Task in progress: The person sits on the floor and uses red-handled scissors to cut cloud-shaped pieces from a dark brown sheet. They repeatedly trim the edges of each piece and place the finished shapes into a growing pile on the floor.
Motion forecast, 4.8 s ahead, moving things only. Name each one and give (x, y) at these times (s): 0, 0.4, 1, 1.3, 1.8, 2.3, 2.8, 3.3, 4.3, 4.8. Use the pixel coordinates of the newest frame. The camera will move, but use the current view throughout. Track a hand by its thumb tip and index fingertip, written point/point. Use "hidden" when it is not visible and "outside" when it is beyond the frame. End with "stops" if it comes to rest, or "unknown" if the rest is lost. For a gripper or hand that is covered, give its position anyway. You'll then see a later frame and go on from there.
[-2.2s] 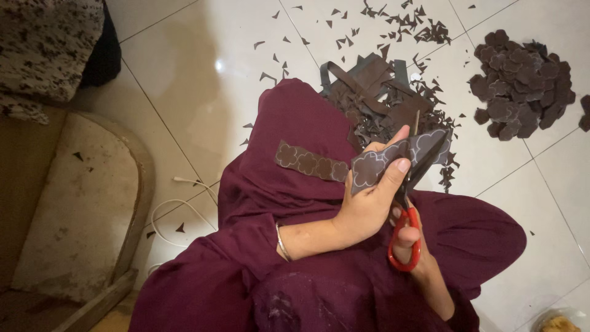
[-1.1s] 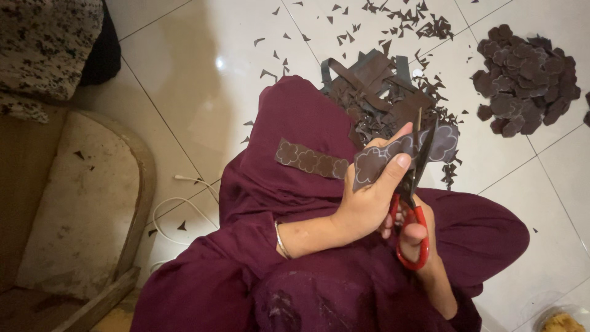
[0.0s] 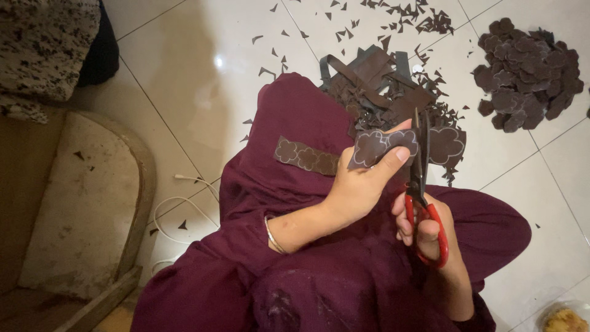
red-handled scissors: (418, 192) (415, 189) (390, 182) (386, 183) (387, 183) (400, 178) (470, 177) (422, 197) (416, 209) (419, 209)
short brown strip with cloud outlines: (396, 146) (391, 140) (367, 139) (364, 141) (361, 143) (366, 148) (406, 166) (416, 154) (434, 164) (435, 165)
left hand: (403, 152)/(410, 126) (397, 147)/(404, 125) (375, 146)/(373, 148) (372, 147)/(369, 150) (375, 152)/(378, 144) (382, 158)/(380, 143) (403, 170)/(406, 168) (406, 163)/(412, 163) (427, 181)/(424, 155) (428, 183)/(427, 159)
right hand: (434, 227)/(396, 210) (434, 219)/(398, 211) (403, 190)/(381, 208) (399, 188)/(378, 211) (413, 191)/(368, 206) (408, 185)/(376, 193) (438, 186)/(431, 188) (426, 240)/(405, 198) (424, 255)/(394, 191) (424, 256)/(391, 201)

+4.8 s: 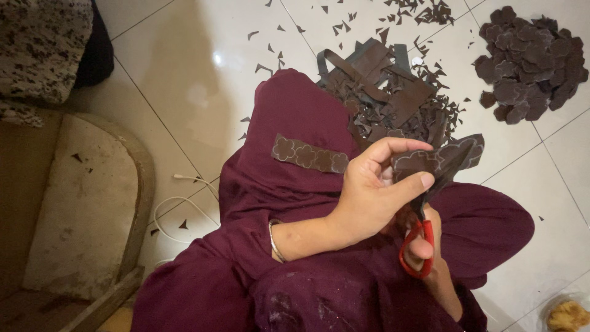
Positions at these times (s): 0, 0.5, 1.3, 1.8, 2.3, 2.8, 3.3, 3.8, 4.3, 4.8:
red-handled scissors: (419, 205) (420, 206) (422, 204) (425, 201) (420, 198) (426, 198) (424, 196) (424, 195) (419, 194) (413, 192)
short brown strip with cloud outlines: (435, 160) (437, 161) (425, 162) (414, 161) (407, 157) (404, 160) (401, 156) (402, 156) (399, 152) (394, 147)
left hand: (428, 179)/(427, 154) (429, 180)/(427, 155) (424, 177)/(425, 149) (420, 175)/(423, 149) (417, 167)/(415, 142) (417, 170)/(411, 130) (415, 167)/(408, 123) (414, 169)/(410, 121) (410, 166)/(408, 118) (407, 159)/(402, 116)
right hand: (425, 251)/(392, 197) (417, 238)/(393, 210) (430, 244)/(396, 212) (438, 247)/(404, 223) (431, 243)/(391, 213) (456, 250)/(413, 226) (456, 242)/(405, 206) (447, 239)/(389, 200) (453, 239)/(405, 218) (438, 226)/(401, 219)

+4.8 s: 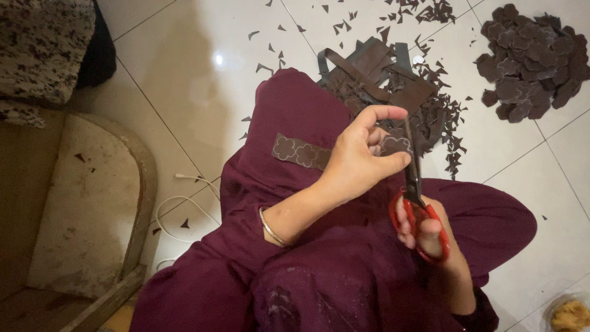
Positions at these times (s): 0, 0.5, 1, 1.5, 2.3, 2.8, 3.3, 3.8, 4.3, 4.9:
red-handled scissors: (414, 191) (424, 179) (445, 178) (435, 176) (494, 186) (445, 185) (408, 190) (410, 190) (413, 192) (416, 194)
short brown strip with cloud outlines: (395, 146) (383, 136) hidden hidden hidden hidden hidden hidden hidden hidden
long brown strip with cloud outlines: (302, 151) (302, 151) (311, 154) (385, 156) (398, 168) (381, 154) (381, 159) (379, 164) (383, 164) (386, 165)
left hand: (408, 158)/(403, 114) (389, 130)/(391, 118) (320, 155)/(326, 144) (383, 155)/(388, 152) (405, 179)/(426, 161) (395, 147)/(401, 119) (398, 153)/(404, 125) (405, 161)/(410, 129) (415, 165)/(413, 128) (415, 168)/(414, 134)
right hand: (439, 225)/(403, 218) (450, 201)/(399, 198) (469, 199)/(416, 195) (418, 189)/(405, 187) (455, 190)/(444, 190) (445, 220)/(410, 189) (407, 233)/(386, 179) (411, 233)/(389, 173) (416, 235)/(386, 173) (421, 236)/(388, 178)

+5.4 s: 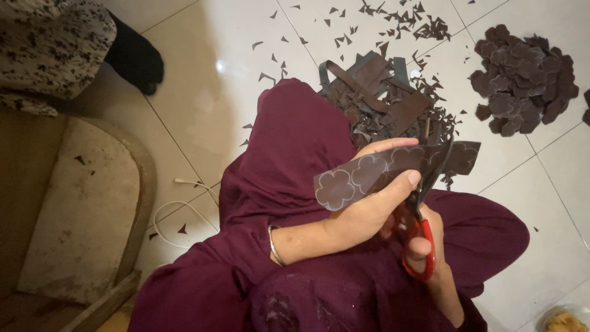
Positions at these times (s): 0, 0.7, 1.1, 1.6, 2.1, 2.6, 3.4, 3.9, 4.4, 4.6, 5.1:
red-handled scissors: (417, 203) (419, 201) (419, 201) (420, 201) (420, 200) (406, 194) (459, 174) (481, 180) (419, 194) (414, 199) (421, 204)
long brown strip with cloud outlines: (396, 172) (392, 168) (387, 162) (385, 158) (387, 150) (374, 143) (390, 164) (402, 160) (400, 145) (410, 155) (419, 161)
left hand: (413, 178)/(414, 143) (411, 173)/(413, 135) (410, 173)/(414, 134) (409, 170)/(414, 128) (410, 165)/(417, 129) (395, 156)/(400, 127) (418, 186)/(423, 159) (399, 157)/(416, 143) (400, 148)/(412, 122) (409, 160)/(422, 132) (417, 167)/(420, 126)
right hand: (427, 250)/(385, 208) (438, 248)/(390, 213) (437, 245)/(391, 215) (443, 249)/(393, 219) (445, 243)/(392, 216) (427, 217)/(385, 218) (427, 183)/(420, 192) (452, 191)/(440, 184) (421, 235)/(390, 194) (417, 238)/(386, 190) (447, 252)/(387, 212)

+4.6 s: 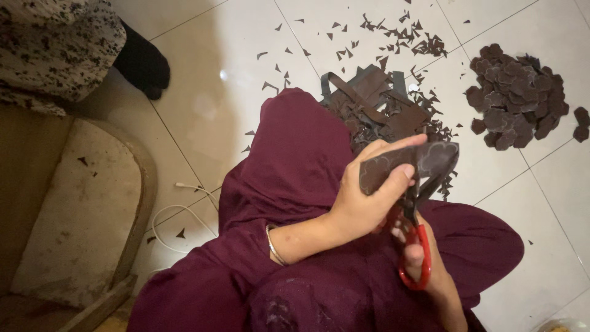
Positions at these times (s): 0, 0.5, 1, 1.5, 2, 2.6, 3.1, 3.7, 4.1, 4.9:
red-handled scissors: (411, 208) (419, 213) (422, 214) (422, 217) (422, 216) (421, 216) stops
long brown strip with cloud outlines: (408, 165) (418, 170) (419, 172) (422, 176) (423, 177) (422, 179) (418, 177) stops
left hand: (407, 170)/(421, 143) (415, 177)/(418, 137) (414, 178)/(415, 136) (416, 181)/(419, 139) stops
right hand: (415, 247)/(384, 199) (445, 261)/(386, 221) (456, 266)/(395, 229) (461, 273)/(392, 232) (462, 268)/(395, 235) (460, 267)/(389, 230) (455, 264)/(381, 229) (451, 263)/(385, 227) (442, 262)/(382, 221) (439, 260)/(387, 225)

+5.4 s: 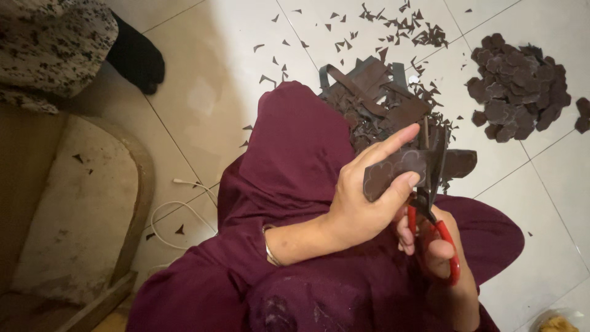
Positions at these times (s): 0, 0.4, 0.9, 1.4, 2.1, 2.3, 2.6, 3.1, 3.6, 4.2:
red-handled scissors: (425, 203) (410, 193) (389, 185) (445, 174) (433, 196) (417, 204) (418, 207) (420, 207) (424, 209) (427, 210)
long brown strip with cloud outlines: (410, 169) (384, 146) (367, 142) (398, 163) (420, 149) (426, 156) (433, 165) (435, 167) stops
left hand: (412, 175)/(411, 131) (392, 159)/(395, 121) (373, 154)/(377, 128) (410, 176)/(420, 160) (412, 161)/(420, 138) (416, 169)/(423, 136) (422, 177)/(423, 136) (423, 182)/(422, 133) (424, 183)/(418, 130) (423, 181)/(419, 125)
right hand: (456, 254)/(399, 224) (436, 212)/(393, 213) (408, 189)/(379, 211) (415, 184)/(413, 191) (433, 240)/(413, 192) (417, 248)/(397, 202) (421, 251)/(389, 194) (430, 255)/(390, 193) (445, 261)/(393, 219) (464, 266)/(391, 219)

